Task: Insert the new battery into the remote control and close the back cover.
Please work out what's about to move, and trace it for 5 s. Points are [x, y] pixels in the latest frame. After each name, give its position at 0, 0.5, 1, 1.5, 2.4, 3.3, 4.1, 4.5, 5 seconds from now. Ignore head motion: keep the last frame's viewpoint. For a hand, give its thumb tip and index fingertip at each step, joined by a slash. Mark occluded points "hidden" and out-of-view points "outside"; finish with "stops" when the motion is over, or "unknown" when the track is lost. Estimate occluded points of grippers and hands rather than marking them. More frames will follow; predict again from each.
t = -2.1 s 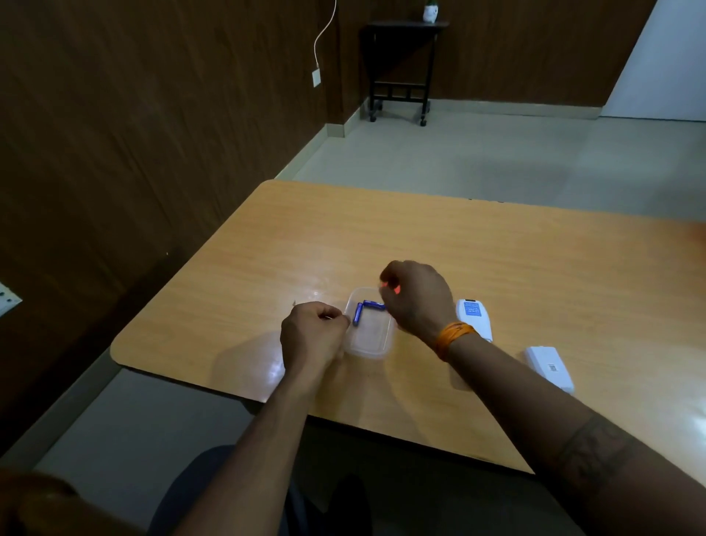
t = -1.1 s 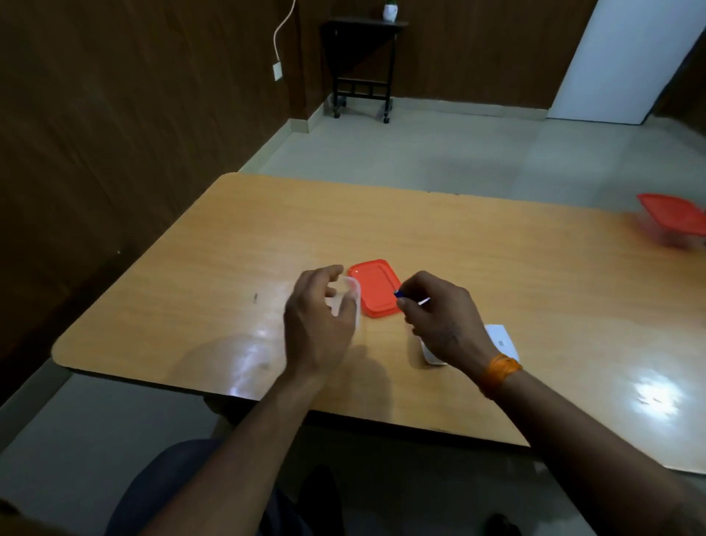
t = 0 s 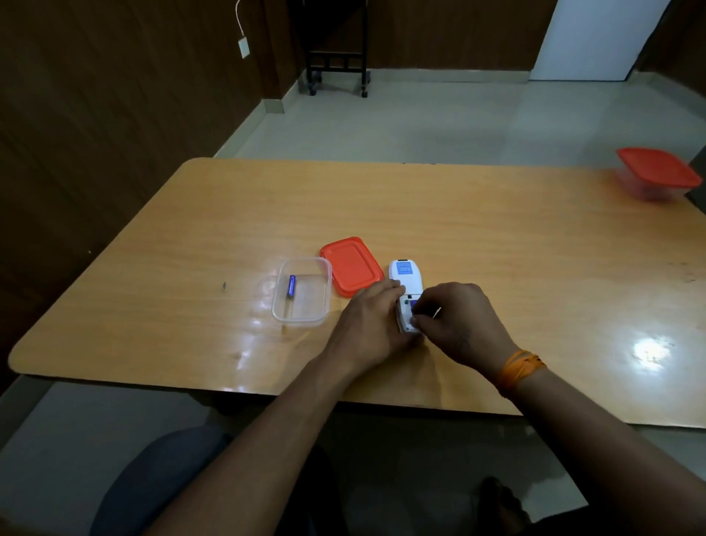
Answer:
blue battery: [291, 286] [291, 286] hidden hidden [297, 265] [416, 310] [420, 298] [427, 287] [424, 288]
left hand: [420, 333]/[400, 289] [422, 333]/[399, 285] [341, 278]/[337, 271] [273, 281]/[270, 278] [268, 277]/[271, 273] [416, 332]/[400, 303] stops
right hand: [416, 316]/[416, 313] [422, 314]/[421, 312] [370, 287]/[374, 288] [293, 279]/[300, 274] [303, 274]/[296, 265] [421, 312]/[421, 305] [418, 300]/[420, 289] [429, 294]/[436, 292] [418, 290]/[428, 284]

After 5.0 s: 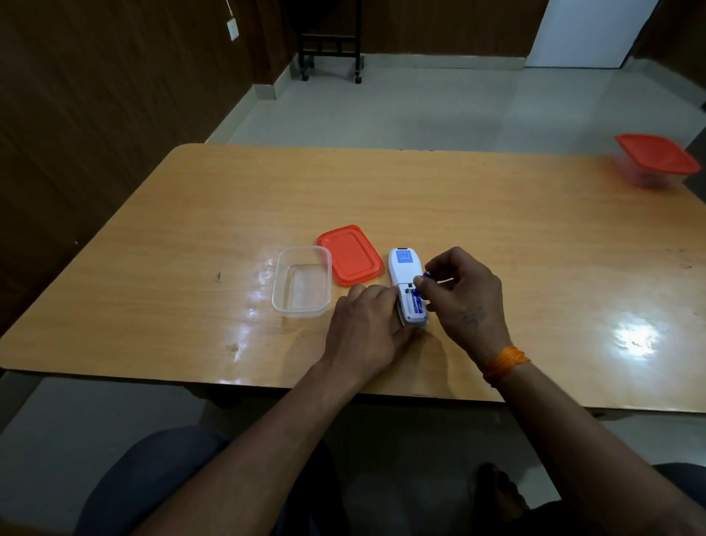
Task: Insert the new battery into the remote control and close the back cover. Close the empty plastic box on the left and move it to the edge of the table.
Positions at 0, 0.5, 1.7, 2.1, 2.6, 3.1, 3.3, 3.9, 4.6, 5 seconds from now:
blue battery: [417, 301] hidden hidden [439, 310] hidden hidden hidden hidden hidden hidden
blue battery: [426, 276] hidden hidden [431, 312] hidden hidden hidden hidden hidden hidden
white remote control: [408, 285] [407, 282] [417, 281] [423, 292] [424, 287] [421, 284] [420, 285] [442, 276] [450, 276] [454, 277]
white remote back cover: [480, 303] [480, 303] [469, 299] [457, 299] [439, 311] [429, 308] [427, 307] hidden hidden hidden
left hand: [418, 318]/[399, 287] [411, 315]/[398, 293] [427, 299]/[398, 287] [432, 294]/[416, 309] [402, 293]/[412, 272] [404, 296]/[411, 275] [402, 296]/[411, 273] [441, 304]/[437, 276] [430, 278]/[427, 265] [312, 240]/[296, 225]
right hand: [420, 279]/[430, 273] [404, 296]/[410, 290] [461, 304]/[482, 294] [451, 302]/[465, 290] [428, 308]/[440, 302] [429, 313]/[439, 314] [428, 313]/[437, 313] [456, 276]/[458, 285] [463, 279]/[471, 274] [352, 267]/[376, 256]

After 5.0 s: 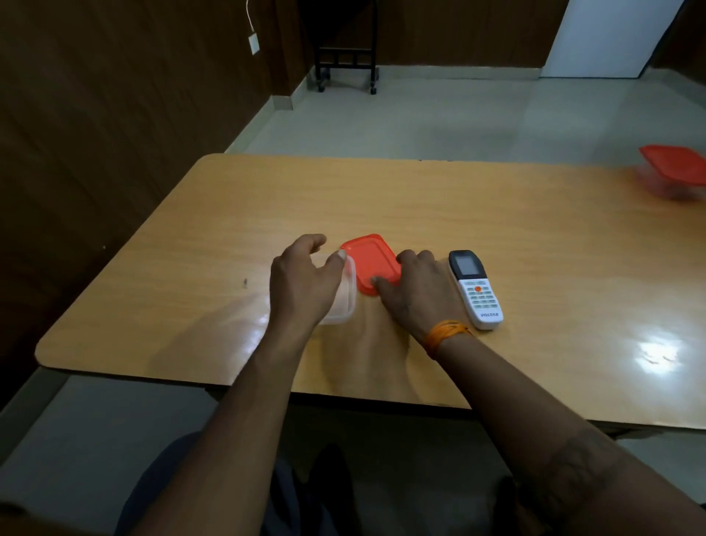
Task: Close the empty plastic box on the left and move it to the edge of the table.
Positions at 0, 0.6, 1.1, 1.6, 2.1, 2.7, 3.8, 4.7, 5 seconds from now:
clear plastic box: [340, 295] [340, 295] [340, 295] [330, 307] [329, 306] [332, 300] [116, 316] [94, 323] [94, 323]
red plastic lid: [372, 263] [385, 241] [327, 248] [332, 285] [331, 284] [335, 279] [117, 298] [90, 308] [90, 308]
left hand: [340, 249]/[324, 234] [341, 237]/[339, 236] [308, 244]/[314, 238] [312, 277]/[300, 287] [306, 283]/[300, 294] [309, 228]/[325, 271] [68, 307]/[81, 294] [6, 282]/outside [185, 265]/[194, 259]
right hand: [376, 275]/[399, 265] [392, 249]/[401, 244] [353, 243]/[365, 246] [345, 284]/[360, 287] [342, 273]/[353, 294] [350, 232]/[344, 282] [136, 309]/[137, 307] [126, 288]/[136, 293] [257, 269]/[251, 275]

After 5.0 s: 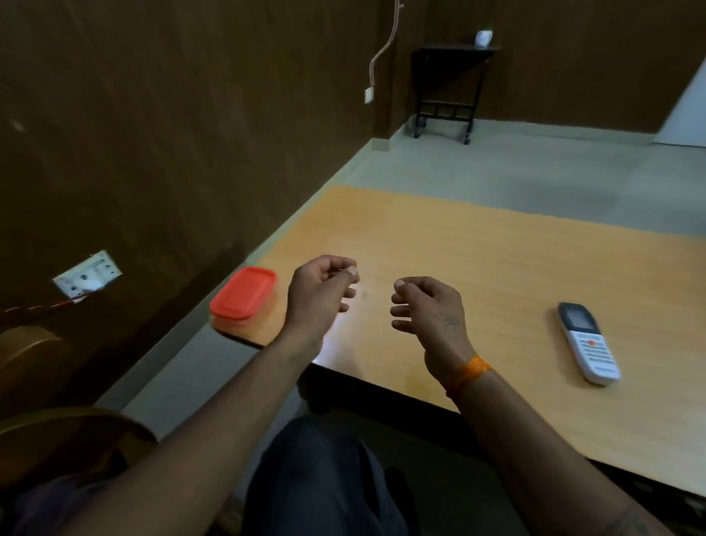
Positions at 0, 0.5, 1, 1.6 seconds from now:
white remote control: [589, 343] [589, 343] [556, 316] [515, 283]
left hand: [349, 269]/[354, 266] [559, 329]/[562, 339] [549, 324]/[551, 313] [504, 287]/[508, 278]
right hand: [400, 283]/[394, 287] [616, 341]/[613, 337] [577, 329]/[567, 325] [532, 290]/[528, 286]

